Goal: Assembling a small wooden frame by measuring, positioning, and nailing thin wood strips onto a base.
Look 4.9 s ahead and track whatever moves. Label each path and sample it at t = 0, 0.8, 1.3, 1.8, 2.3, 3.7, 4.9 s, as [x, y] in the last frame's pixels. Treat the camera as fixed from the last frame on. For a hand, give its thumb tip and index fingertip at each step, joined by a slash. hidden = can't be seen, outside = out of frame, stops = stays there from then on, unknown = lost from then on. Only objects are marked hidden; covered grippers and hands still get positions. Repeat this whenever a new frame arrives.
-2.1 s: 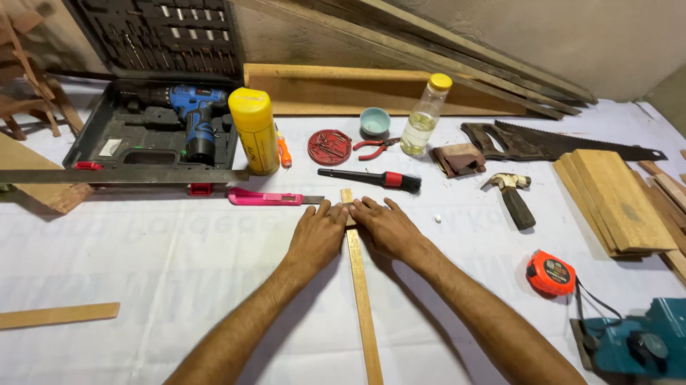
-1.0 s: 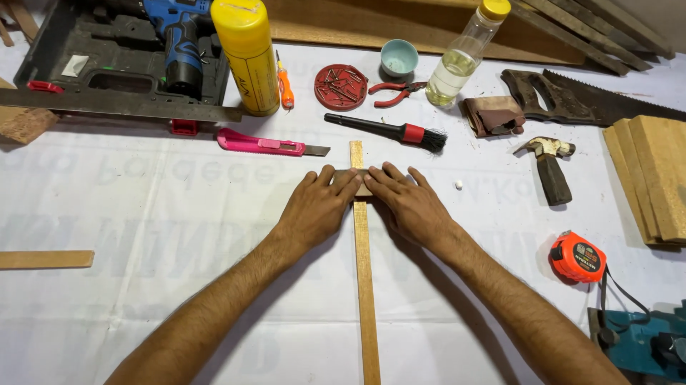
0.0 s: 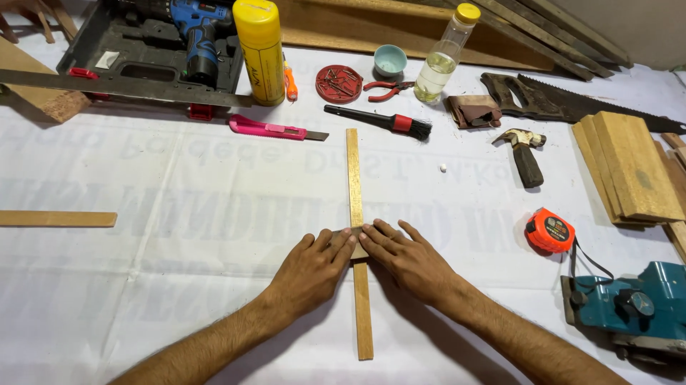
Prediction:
folded brown sandpaper: [356, 243] [351, 172] [358, 172] [490, 182] [500, 185] [492, 183] [492, 183]
long thin wood strip: [357, 235] [357, 235] [357, 235] [357, 235] [357, 235] [361, 238] [337, 176]
left hand: [334, 260]/[347, 235] [330, 193]/[344, 165] [343, 187]/[349, 166] [467, 170]/[458, 160] [485, 178]/[471, 168] [335, 167]/[322, 150] [254, 170]/[256, 160]
right hand: [375, 260]/[363, 234] [370, 189]/[358, 165] [372, 185]/[361, 166] [507, 173]/[510, 167] [515, 183]/[521, 173] [351, 197]/[374, 185] [311, 179]/[306, 164]

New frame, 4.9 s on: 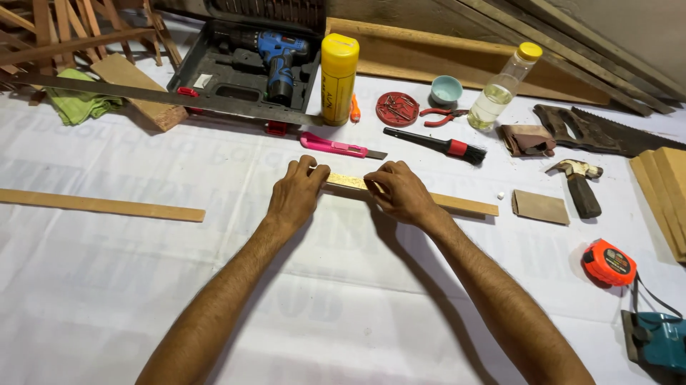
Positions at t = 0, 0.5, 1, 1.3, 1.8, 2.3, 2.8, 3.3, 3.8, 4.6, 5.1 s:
long thin wood strip: [399, 192] [395, 188] [392, 188] [370, 185] [402, 194] [402, 194] [402, 194] [402, 194] [402, 194] [402, 194] [399, 182]
long thin wood strip: [86, 204] [86, 204] [86, 204] [86, 204] [86, 204] [120, 225] [226, 212] [372, 220] [396, 227] [368, 255] [396, 259]
left hand: [321, 183]/[324, 174] [327, 188]/[317, 177] [329, 190]/[322, 180] [311, 184]/[304, 165] [177, 215]/[166, 193] [156, 233]/[155, 220] [254, 223]/[247, 212] [397, 234]/[385, 223] [415, 244]/[402, 229] [314, 258]/[303, 243] [306, 180]/[303, 169]
right hand: [372, 194]/[367, 180] [421, 200]/[422, 187] [451, 206]/[450, 193] [425, 194]/[425, 177] [270, 198]/[267, 180] [222, 237]/[219, 228] [323, 224]/[322, 215] [467, 243]/[468, 234] [485, 253]/[488, 236] [424, 276]/[414, 257] [425, 190]/[422, 177]

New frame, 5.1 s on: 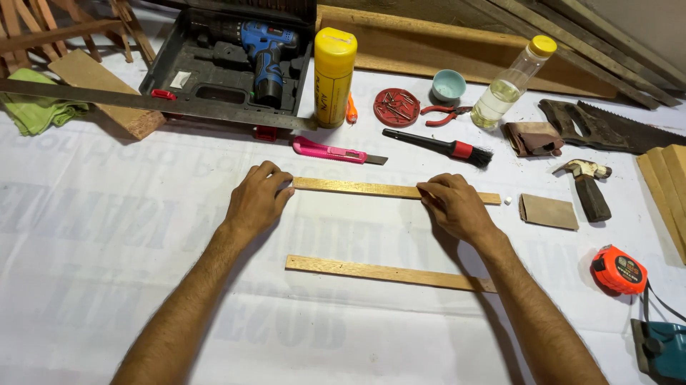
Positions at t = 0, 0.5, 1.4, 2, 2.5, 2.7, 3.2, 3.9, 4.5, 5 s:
long thin wood strip: [394, 191] [399, 193] [374, 195] stops
left hand: [293, 192]/[289, 180] [302, 183]/[298, 174] [549, 223]/[557, 194] outside outside outside outside outside outside outside
right hand: [423, 201]/[419, 187] [426, 202]/[423, 189] [666, 313]/outside outside outside outside outside outside outside outside

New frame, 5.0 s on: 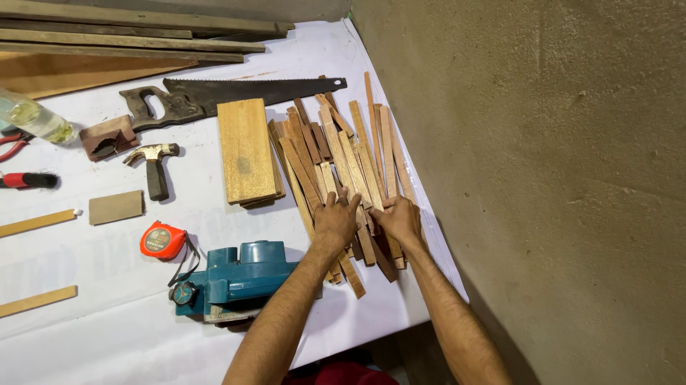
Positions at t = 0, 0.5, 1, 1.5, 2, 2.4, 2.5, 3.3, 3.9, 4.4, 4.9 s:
short thin wood strip: [364, 152] [369, 156] [327, 146] [231, 161] [145, 149] [85, 168] [71, 176] outside outside outside outside
left hand: [359, 228]/[358, 193] [361, 235]/[360, 198] [328, 156]/[331, 167] [143, 147]/[158, 151] [21, 139]/[43, 141] outside outside outside outside outside outside
right hand: [371, 213]/[386, 206] [382, 208]/[392, 198] [348, 201]/[348, 183] [271, 192]/[269, 186] [177, 161]/[185, 159] [117, 203]/[123, 190] [101, 211]/[106, 197] outside outside outside outside

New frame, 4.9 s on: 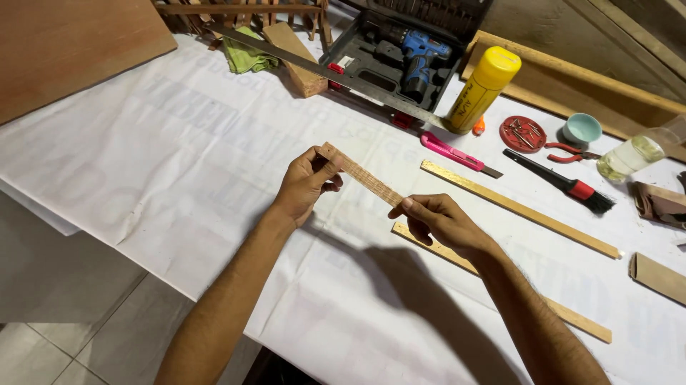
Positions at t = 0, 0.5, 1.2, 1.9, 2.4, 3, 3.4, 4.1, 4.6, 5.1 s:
long thin wood strip: [519, 209] [519, 209] [519, 209] [519, 209] [519, 209] [519, 209] [506, 199] stops
short thin wood strip: [367, 179] [447, 191] [612, 274] [608, 281] [604, 280] [597, 282] [598, 285] stops
left hand: [340, 157]/[339, 161] [428, 161]/[428, 161] [605, 274]/[602, 246] [590, 279]/[593, 262] [587, 278]/[587, 261] [582, 266]/[582, 255] [580, 239]/[578, 229] stops
right hand: [405, 202]/[392, 221] [484, 217]/[462, 236] [615, 299]/[600, 303] [628, 273]/[625, 284] [621, 262]/[618, 274] [594, 265]/[618, 266] [595, 272]/[619, 265] [600, 272]/[620, 266] [598, 273]/[617, 266] [596, 273]/[614, 267]

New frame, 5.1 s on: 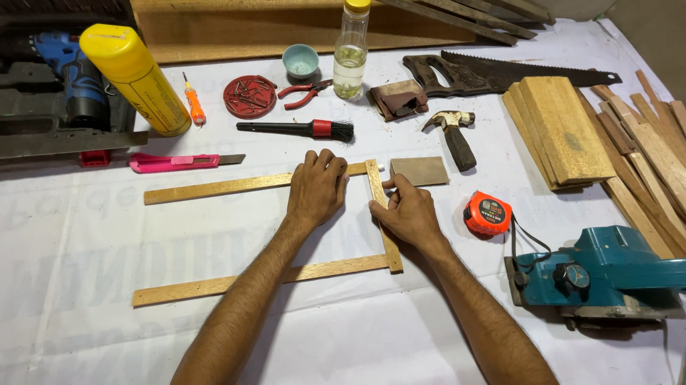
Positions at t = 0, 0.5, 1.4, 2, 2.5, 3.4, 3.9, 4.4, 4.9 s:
long thin wood strip: [263, 182] [260, 182] [242, 194] [259, 188] [257, 183] stops
orange tape measure: [488, 214] [488, 214] [488, 214] [488, 214] [488, 214] [488, 215] [474, 201] [399, 182] [431, 170]
left hand: [345, 177]/[342, 168] [336, 179]/[328, 161] [133, 228]/[115, 210] [134, 215]/[126, 202] [136, 219]/[120, 202] [451, 220]/[453, 194] [445, 186]/[444, 164] [370, 180]/[354, 178] [319, 168]/[307, 171]
right hand: [373, 205]/[386, 189] [374, 196]/[400, 178] [201, 236]/[212, 213] [210, 201]/[200, 182] [236, 202]/[230, 177] [479, 248]/[496, 195] [463, 235]/[478, 178] [373, 207]/[367, 162] [423, 190]/[419, 166]

